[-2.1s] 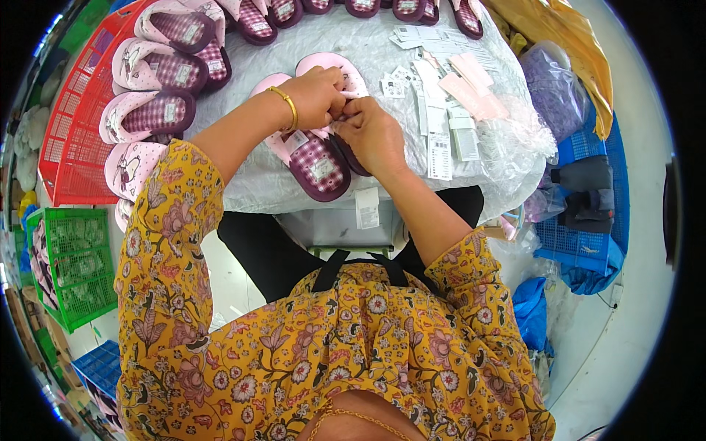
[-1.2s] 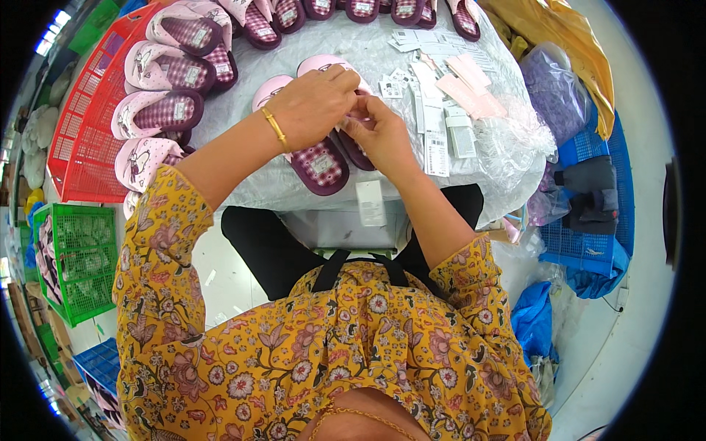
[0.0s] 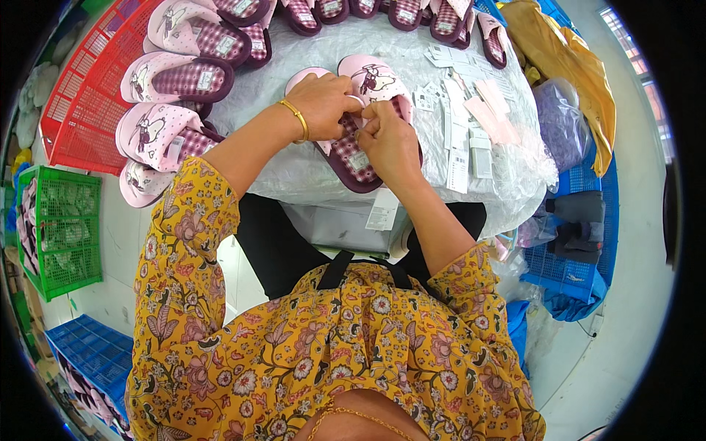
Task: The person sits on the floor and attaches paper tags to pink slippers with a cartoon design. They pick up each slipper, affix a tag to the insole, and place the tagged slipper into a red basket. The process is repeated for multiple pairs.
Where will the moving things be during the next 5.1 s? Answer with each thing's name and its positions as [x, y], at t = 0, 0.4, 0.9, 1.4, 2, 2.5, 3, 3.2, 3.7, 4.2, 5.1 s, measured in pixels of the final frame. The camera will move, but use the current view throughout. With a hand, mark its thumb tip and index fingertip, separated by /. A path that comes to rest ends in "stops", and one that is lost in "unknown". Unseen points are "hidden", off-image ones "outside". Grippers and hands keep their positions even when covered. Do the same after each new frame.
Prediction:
bunch of pink and white tags on a string: [383, 211] [383, 211] [383, 211] [383, 211] [383, 211] [383, 211] [383, 211] [377, 206] [427, 178] [409, 160] [405, 167]
left hand: [337, 124]/[353, 114] [338, 126]/[352, 116] [340, 117]/[351, 116] [337, 114]/[346, 113] [337, 116]/[350, 115] [340, 110]/[345, 111] [341, 107]/[342, 101] [345, 106]/[343, 100] [355, 115]/[352, 106] [369, 115]/[372, 122] [372, 135]/[375, 130]
right hand: [365, 134]/[370, 119] [367, 133]/[370, 117] [367, 123]/[371, 112] [363, 124]/[368, 113] [366, 124]/[371, 112] [364, 121]/[369, 109] [393, 205]/[401, 193] [374, 195]/[373, 189] [420, 177]/[430, 178] [401, 157]/[410, 139] [395, 144]/[396, 137]

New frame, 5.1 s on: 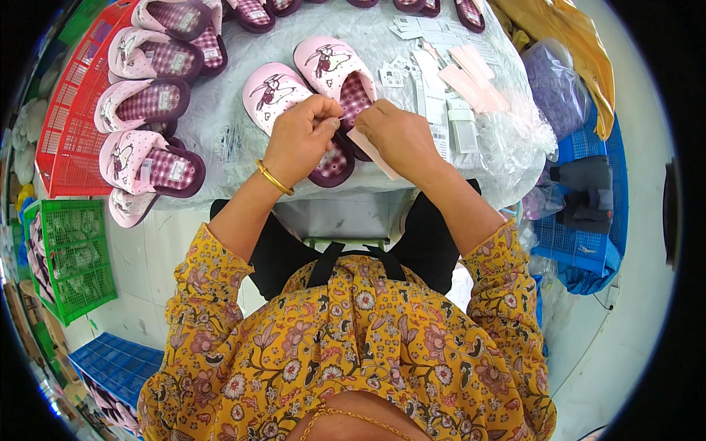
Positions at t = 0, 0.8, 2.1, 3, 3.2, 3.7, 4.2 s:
bunch of pink and white tags on a string: [372, 153] [366, 147] [365, 153] [370, 153] [368, 154] [361, 139] hidden
left hand: [334, 124]/[338, 118] [345, 127]/[342, 121] [342, 133]/[341, 127] [343, 130]/[340, 124] [345, 131]/[341, 127] [277, 119]/[263, 102] [249, 113]/[245, 107]
right hand: [364, 129]/[364, 121] [361, 127]/[362, 121] [355, 133]/[357, 125] [361, 132]/[361, 125] [356, 134]/[356, 127] [348, 116]/[347, 73] [325, 104]/[321, 76]

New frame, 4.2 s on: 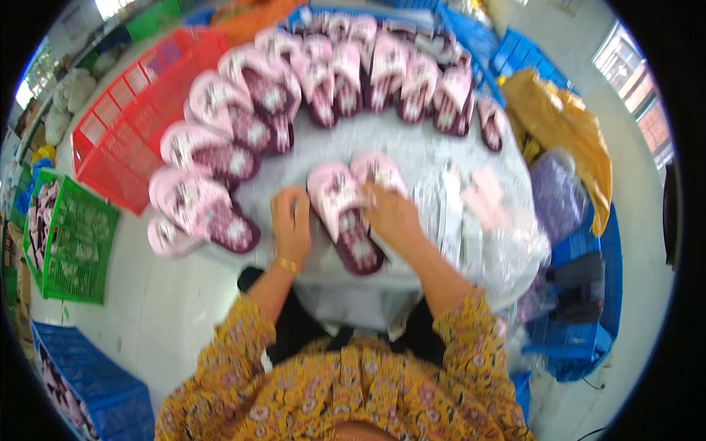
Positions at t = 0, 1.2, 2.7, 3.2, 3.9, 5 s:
pink cartoon slipper with plaid insole (first pair, left foot): [344, 216] [311, 87] stops
pink cartoon slipper with plaid insole (first pair, right foot): [386, 198] [343, 77] [361, 70] stops
pink cartoon slipper with plaid insole (second pair, left foot): hidden [382, 66] [382, 68] [358, 158] [351, 213] [351, 213]
pink cartoon slipper with plaid insole (second pair, right foot): hidden hidden hidden [405, 137] [384, 198] [384, 198]
left hand: [305, 202]/[301, 194] [314, 213]/[310, 202] [314, 220]/[312, 211] [338, 222]/[320, 196] [305, 200]/[299, 187] [358, 169]/[351, 155]
right hand: [367, 209]/[368, 184] [333, 95]/[345, 69] [357, 82]/[367, 74] [374, 155]/[389, 147] [463, 205]/[475, 192] [464, 203]/[474, 186]

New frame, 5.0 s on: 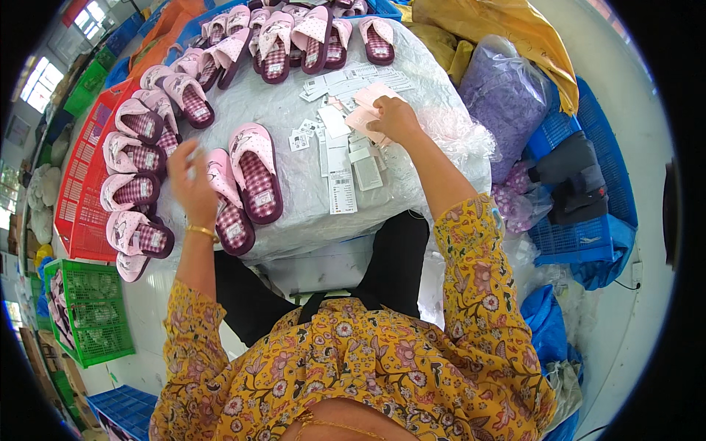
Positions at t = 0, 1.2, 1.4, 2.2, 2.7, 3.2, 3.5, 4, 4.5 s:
pink paper tag: [366, 121] [362, 122] [363, 123] [368, 129] [368, 126] [374, 110] [375, 110] [435, 172] [434, 179]
left hand: [204, 152]/[198, 143] [349, 130]/[340, 123] [347, 126]/[341, 122] [346, 125]/[344, 121] [350, 112]/[348, 114] [346, 96]/[339, 112] [359, 92]/[359, 98] [424, 141]/[419, 153] [426, 152]/[421, 160]
right hand: [370, 128]/[377, 107] [361, 137]/[371, 118] [364, 132]/[372, 117] [365, 120]/[374, 120] [362, 111]/[370, 112] [374, 92]/[380, 95] [375, 97]/[383, 100] [410, 224]/[417, 219] [391, 282]/[398, 283]

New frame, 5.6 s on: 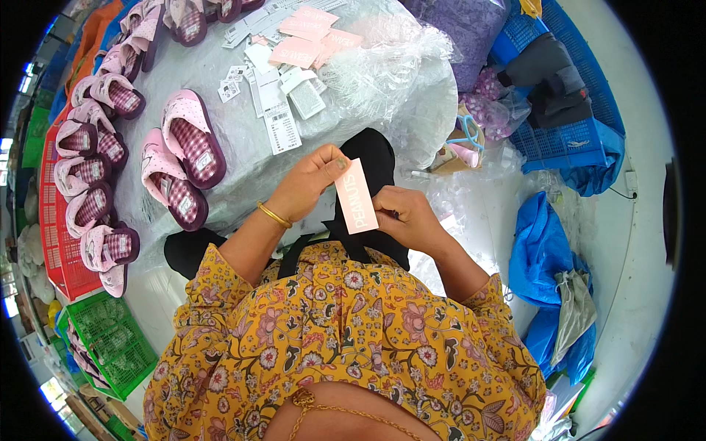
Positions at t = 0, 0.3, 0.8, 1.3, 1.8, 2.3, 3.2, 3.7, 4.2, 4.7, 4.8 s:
pink paper tag: [355, 196] [355, 187] [344, 212] [341, 208] [342, 207] [344, 189] [340, 181] [329, 197] hidden hidden hidden
thin plastic tag string: hidden hidden [350, 170] [350, 171] [348, 167] hidden hidden hidden [324, 150] hidden hidden
left hand: [343, 163]/[344, 171] [336, 150]/[342, 161] [331, 169]/[332, 181] [327, 171]/[330, 181] [325, 172]/[328, 182] [328, 169]/[328, 172] [331, 186]/[338, 176] [320, 186]/[319, 183] [289, 161]/[282, 149] [286, 160]/[282, 153] [284, 157]/[279, 152]
right hand: [370, 221]/[374, 214] [363, 228]/[364, 221] [366, 158]/[348, 154] [367, 159]/[357, 149] [355, 165]/[352, 158] [343, 184]/[348, 159] [343, 186]/[345, 174] [348, 206]/[349, 186] [324, 147]/[322, 152] [311, 140]/[315, 146] [318, 140]/[322, 146]

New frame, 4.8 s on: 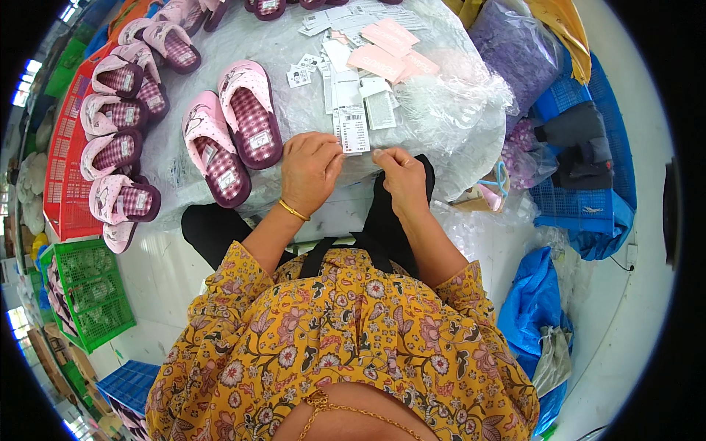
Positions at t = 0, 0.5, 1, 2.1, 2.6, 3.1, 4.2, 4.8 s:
thin plastic tag string: hidden hidden hidden [394, 212] [409, 206] hidden hidden hidden
long white barcode tag: [351, 115] [353, 113] [325, 150] hidden hidden hidden hidden [351, 224]
left hand: [340, 159]/[338, 152] [338, 158]/[338, 151] [338, 164]/[338, 156] [365, 202]/[365, 202] [334, 206]/[335, 206] [337, 228]/[336, 231] [327, 246]/[324, 222] [334, 208]/[340, 200]
right hand: [375, 152]/[376, 158] [378, 144]/[378, 150] [369, 194]/[368, 194] [406, 196]/[397, 195] [437, 188]/[433, 186] [383, 209]/[386, 206] [352, 221]/[362, 218] [356, 214]/[350, 198]

